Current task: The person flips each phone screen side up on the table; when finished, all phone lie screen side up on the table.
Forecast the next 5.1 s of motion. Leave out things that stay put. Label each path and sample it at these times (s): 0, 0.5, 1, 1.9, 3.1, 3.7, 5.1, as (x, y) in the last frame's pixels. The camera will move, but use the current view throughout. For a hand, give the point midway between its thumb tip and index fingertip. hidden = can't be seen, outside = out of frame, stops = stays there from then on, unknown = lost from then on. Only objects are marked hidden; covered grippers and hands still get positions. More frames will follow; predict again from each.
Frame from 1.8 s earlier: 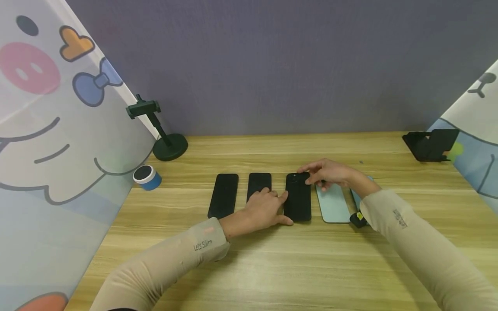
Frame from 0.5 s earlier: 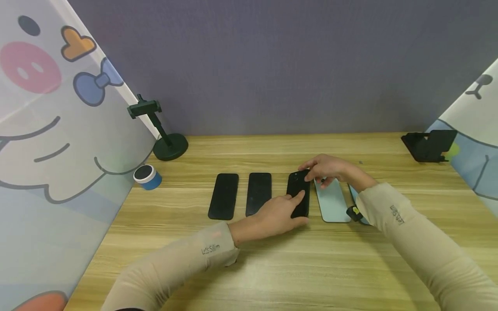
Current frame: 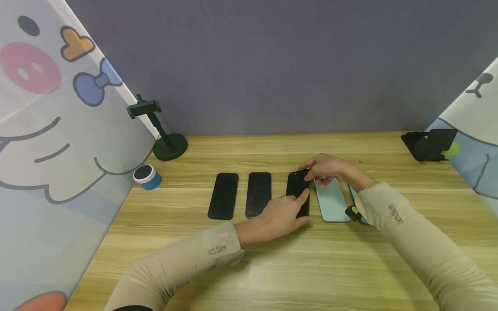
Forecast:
black phone: (298, 193) (297, 192) (294, 187) (292, 184) (291, 175) (296, 183) (295, 191)
left hand: (313, 207) (310, 204) (303, 198) (295, 194) (283, 180) (289, 190) (288, 199)
right hand: (303, 175) (302, 173) (301, 165) (298, 166) (304, 165) (306, 169) (301, 180)

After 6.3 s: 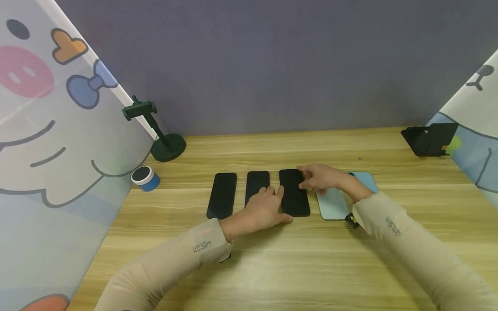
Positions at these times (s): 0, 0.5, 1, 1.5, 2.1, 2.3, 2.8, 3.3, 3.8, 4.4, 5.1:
left hand: (289, 204) (289, 205) (289, 205) (289, 204) (294, 202) (309, 201) (328, 208) (328, 208) (329, 207) (328, 207) (335, 207)
right hand: (299, 177) (298, 178) (299, 179) (299, 179) (307, 171) (322, 169) (334, 171) stops

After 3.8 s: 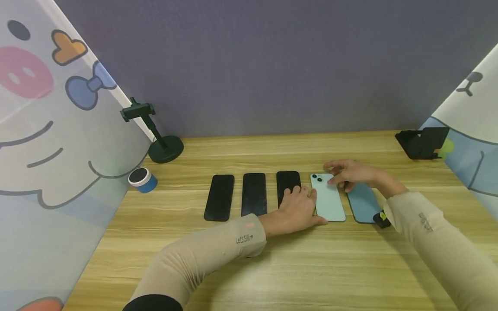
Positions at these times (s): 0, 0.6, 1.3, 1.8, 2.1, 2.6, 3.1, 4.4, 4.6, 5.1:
pale mint phone: (328, 197) (328, 195) (328, 195) (328, 192) (327, 191) (326, 190) (325, 186) (327, 181) (327, 183) (326, 189)
left hand: (325, 208) (324, 208) (331, 208) (345, 206) (343, 201) (337, 198) (323, 186) (322, 187) (322, 191) (322, 194)
right hand: (329, 175) (330, 175) (331, 176) (331, 174) (331, 172) (331, 164) (337, 160) (338, 167) (337, 169) (334, 176)

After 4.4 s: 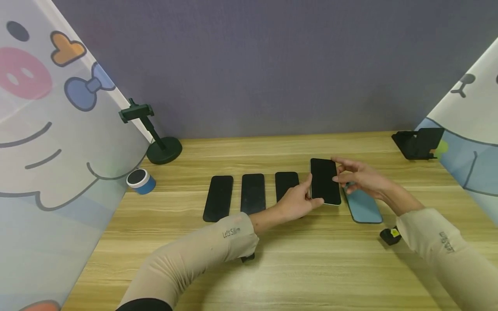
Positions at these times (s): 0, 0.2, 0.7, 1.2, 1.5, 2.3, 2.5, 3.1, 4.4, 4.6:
pale mint phone: (325, 181) (325, 183) (324, 189) (323, 192) stops
left hand: (320, 187) (320, 191) (321, 194) (319, 198) (320, 200) (322, 199) (320, 199) (320, 205) (323, 202) (338, 202)
right hand: (336, 167) (335, 170) (332, 176) (329, 179) (329, 180) (328, 180) (328, 180) (329, 182) (333, 174) (350, 170)

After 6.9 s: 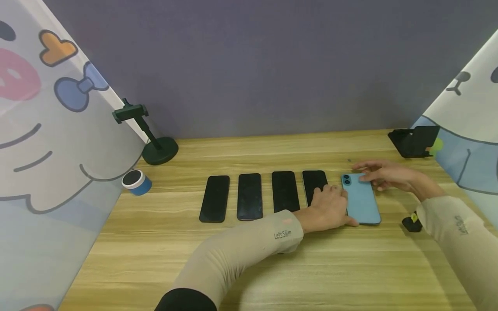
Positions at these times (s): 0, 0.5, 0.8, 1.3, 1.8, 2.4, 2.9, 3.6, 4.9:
blue phone: (360, 198) (360, 195) (360, 195) (359, 193) (357, 192) (354, 189) (354, 183) (358, 178) (354, 191)
left hand: (359, 211) (357, 209) (358, 210) (380, 208) (380, 206) (373, 200) (359, 189) (355, 179) (353, 199)
right hand: (361, 175) (365, 176) (364, 176) (364, 175) (364, 174) (365, 167) (370, 173) (373, 169) (362, 179)

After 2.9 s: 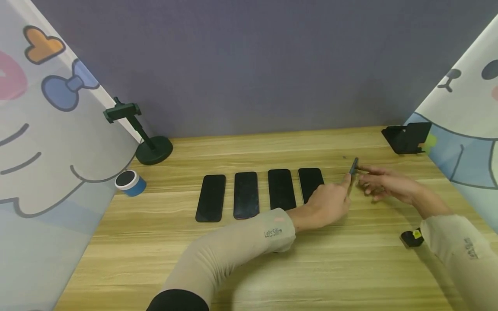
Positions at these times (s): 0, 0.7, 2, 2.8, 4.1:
left hand: (355, 186) (351, 177) (349, 196) (348, 197) (346, 201)
right hand: (365, 170) (368, 166) (357, 176) stops

